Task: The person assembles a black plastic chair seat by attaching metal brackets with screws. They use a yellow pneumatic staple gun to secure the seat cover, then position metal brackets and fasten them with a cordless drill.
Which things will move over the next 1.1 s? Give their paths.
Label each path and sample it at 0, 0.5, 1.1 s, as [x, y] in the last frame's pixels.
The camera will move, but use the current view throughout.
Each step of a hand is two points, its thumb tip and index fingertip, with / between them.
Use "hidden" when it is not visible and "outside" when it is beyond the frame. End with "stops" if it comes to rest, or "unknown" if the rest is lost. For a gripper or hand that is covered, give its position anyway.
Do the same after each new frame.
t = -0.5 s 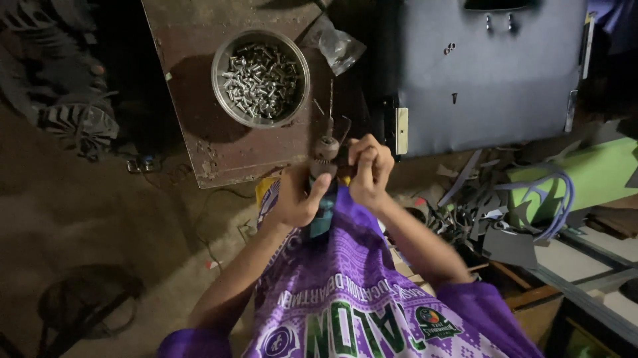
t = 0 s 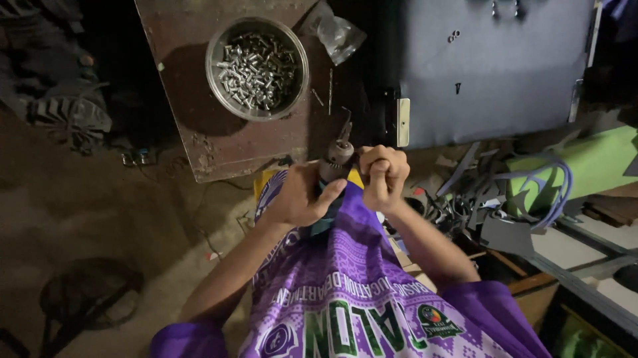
small metal chuck key: [359, 152] [370, 151] [367, 168]
left hand: [349, 183]/[323, 199] [360, 177]/[338, 182] [347, 181]/[320, 196]
right hand: [386, 161]/[361, 177] [403, 149]/[380, 170] [388, 167]/[367, 186]

